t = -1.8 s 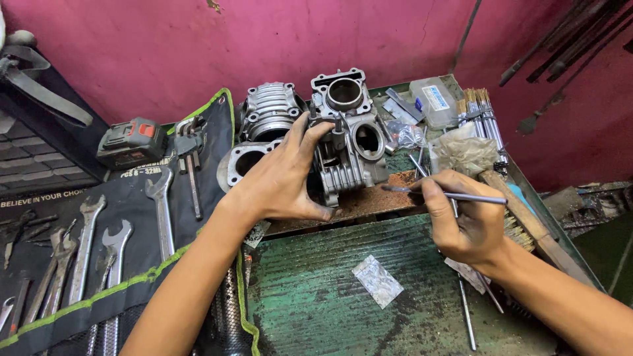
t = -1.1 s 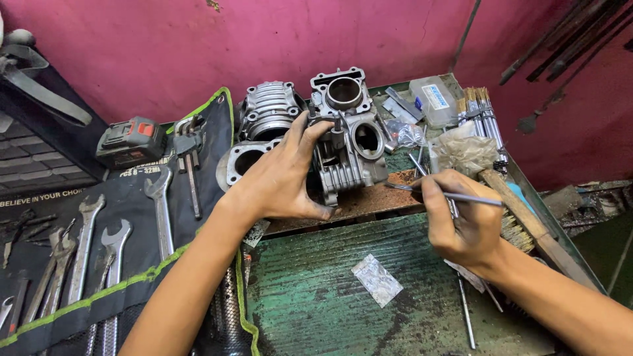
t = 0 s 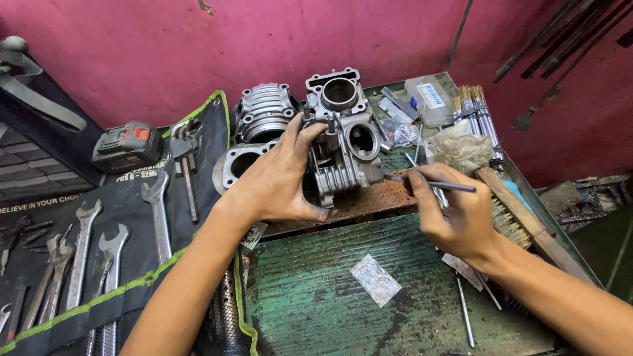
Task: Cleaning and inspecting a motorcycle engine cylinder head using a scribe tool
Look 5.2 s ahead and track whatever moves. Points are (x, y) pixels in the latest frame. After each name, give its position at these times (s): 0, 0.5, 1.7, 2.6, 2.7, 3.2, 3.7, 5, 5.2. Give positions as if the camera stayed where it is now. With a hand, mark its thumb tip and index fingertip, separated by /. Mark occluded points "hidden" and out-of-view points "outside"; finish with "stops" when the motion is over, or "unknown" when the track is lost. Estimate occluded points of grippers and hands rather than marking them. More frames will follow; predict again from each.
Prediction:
thin silver-handled brush tool: (431, 183) (445, 171) (428, 176) (439, 172) (442, 167) (439, 175) (439, 177) (441, 186) (442, 186)
left hand: (325, 224)/(323, 127) (324, 223)/(323, 126) (323, 224)/(321, 128) (321, 225)/(314, 125) (321, 226)/(307, 118) (308, 219)/(308, 129) (307, 216)/(304, 129) (312, 215)/(320, 110) (312, 213)/(317, 115)
right hand: (414, 179)/(410, 182) (420, 167)/(411, 161) (411, 174)/(407, 171) (419, 169)/(410, 172) (423, 162)/(417, 163) (420, 170)/(410, 184) (416, 162)/(407, 168) (418, 169)/(406, 177) (418, 172)/(407, 181)

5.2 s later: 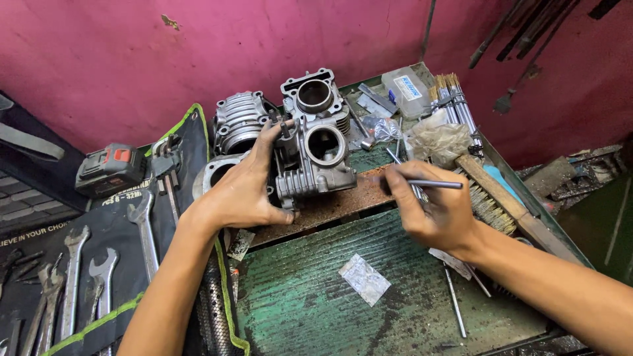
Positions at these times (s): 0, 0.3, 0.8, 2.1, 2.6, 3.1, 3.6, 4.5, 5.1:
thin silver-handled brush tool: (413, 182) (417, 173) (409, 165) (424, 163) (404, 163) (414, 166) (415, 163) (424, 146) (415, 146)
left hand: (292, 220)/(288, 121) (293, 223)/(285, 130) (294, 222)/(287, 107) (291, 223)/(283, 127) stops
right hand: (388, 170)/(380, 180) (389, 164)/(385, 175) (387, 157)/(380, 167) (394, 155)/(385, 159) (386, 154)/(375, 151) (388, 160)/(378, 164) (395, 157)/(381, 162) (406, 135)/(390, 141) (402, 138)/(389, 147)

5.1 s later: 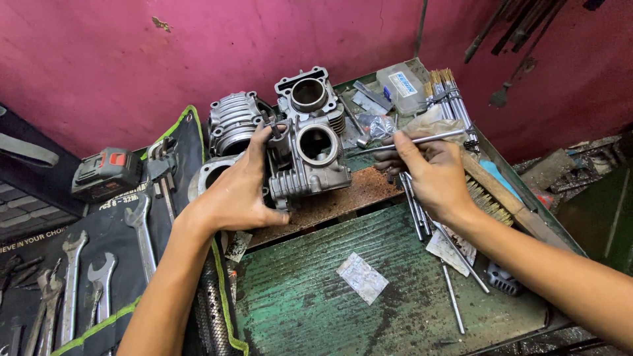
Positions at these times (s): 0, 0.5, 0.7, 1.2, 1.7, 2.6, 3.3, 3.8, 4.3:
thin silver-handled brush tool: (408, 142) (408, 145) (406, 149) (405, 149) (410, 156) (368, 209) (371, 226) (367, 228) (354, 236)
left hand: (287, 221)/(274, 128) (286, 219)/(273, 129) (288, 225)/(274, 133) (286, 222)/(275, 132) (287, 222)/(279, 128) (297, 223)/(287, 126) (301, 223)/(290, 124) (308, 222)/(286, 127) (306, 226)/(284, 123)
right hand: (394, 134)/(382, 144) (396, 135)/(387, 150) (396, 136)/(385, 153) (397, 138)/(390, 153) (391, 150)/(381, 148) (356, 212)/(341, 203) (361, 231)/(344, 223) (356, 230)/(335, 217) (357, 237)/(330, 228)

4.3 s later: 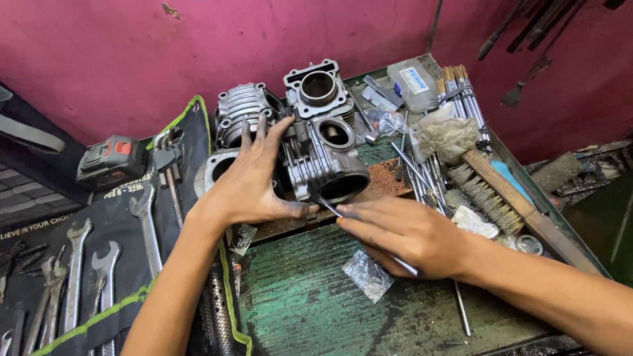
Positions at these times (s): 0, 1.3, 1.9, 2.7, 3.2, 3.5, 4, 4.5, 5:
thin silver-handled brush tool: (364, 233) (375, 224) (371, 226) (376, 214) (369, 225) (374, 227) (374, 220) (379, 224) (374, 221)
left hand: (315, 222)/(294, 117) (306, 221)/(292, 119) (301, 219)/(290, 124) (303, 220)/(291, 125) stops
right hand: (367, 235)/(340, 225) (368, 227)/(346, 215) (370, 227)/(343, 214) (380, 216)/(349, 206) (363, 228)/(344, 220) (367, 229)/(344, 220) (371, 221)/(346, 212) (369, 226)/(348, 214) (367, 219)/(347, 211)

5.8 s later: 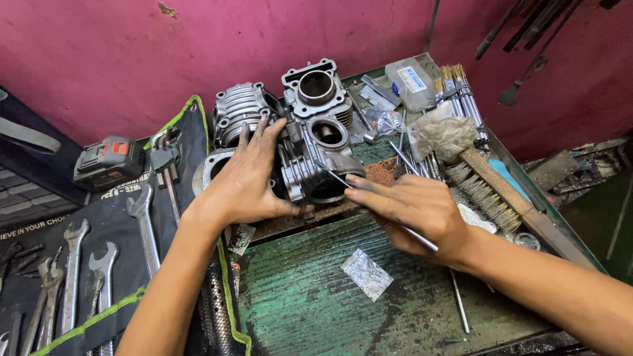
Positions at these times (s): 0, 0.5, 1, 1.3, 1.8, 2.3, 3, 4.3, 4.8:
thin silver-handled brush tool: (376, 206) (371, 213) (368, 224) (365, 224) (364, 206) (372, 207) (372, 204) (373, 200) (373, 197)
right hand: (371, 207)/(348, 196) (368, 216)/(342, 204) (367, 223)/(338, 216) (359, 226)/(335, 215) (354, 210)/(331, 199) (362, 212)/(341, 201) (363, 206)/(343, 197) (362, 200)/(340, 193) (364, 200)/(345, 190)

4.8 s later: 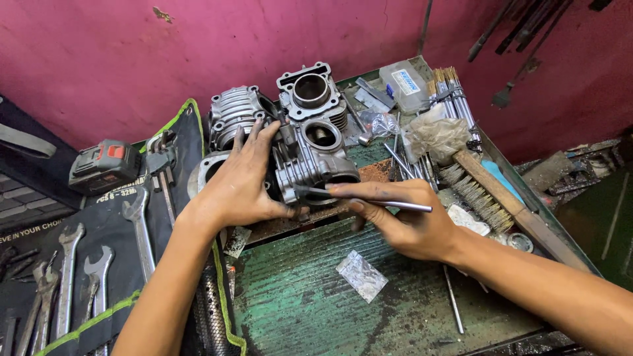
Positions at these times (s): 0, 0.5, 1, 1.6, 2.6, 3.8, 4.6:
thin silver-handled brush tool: (363, 199) (363, 200) (362, 198) (359, 198) (363, 200) (359, 216) (354, 218)
right hand: (353, 202)/(335, 192) (351, 201)/(332, 191) (353, 202)/(332, 189) (350, 200)/(327, 190) (350, 202)/(328, 192) (349, 220)/(324, 208) (352, 225)/(322, 211)

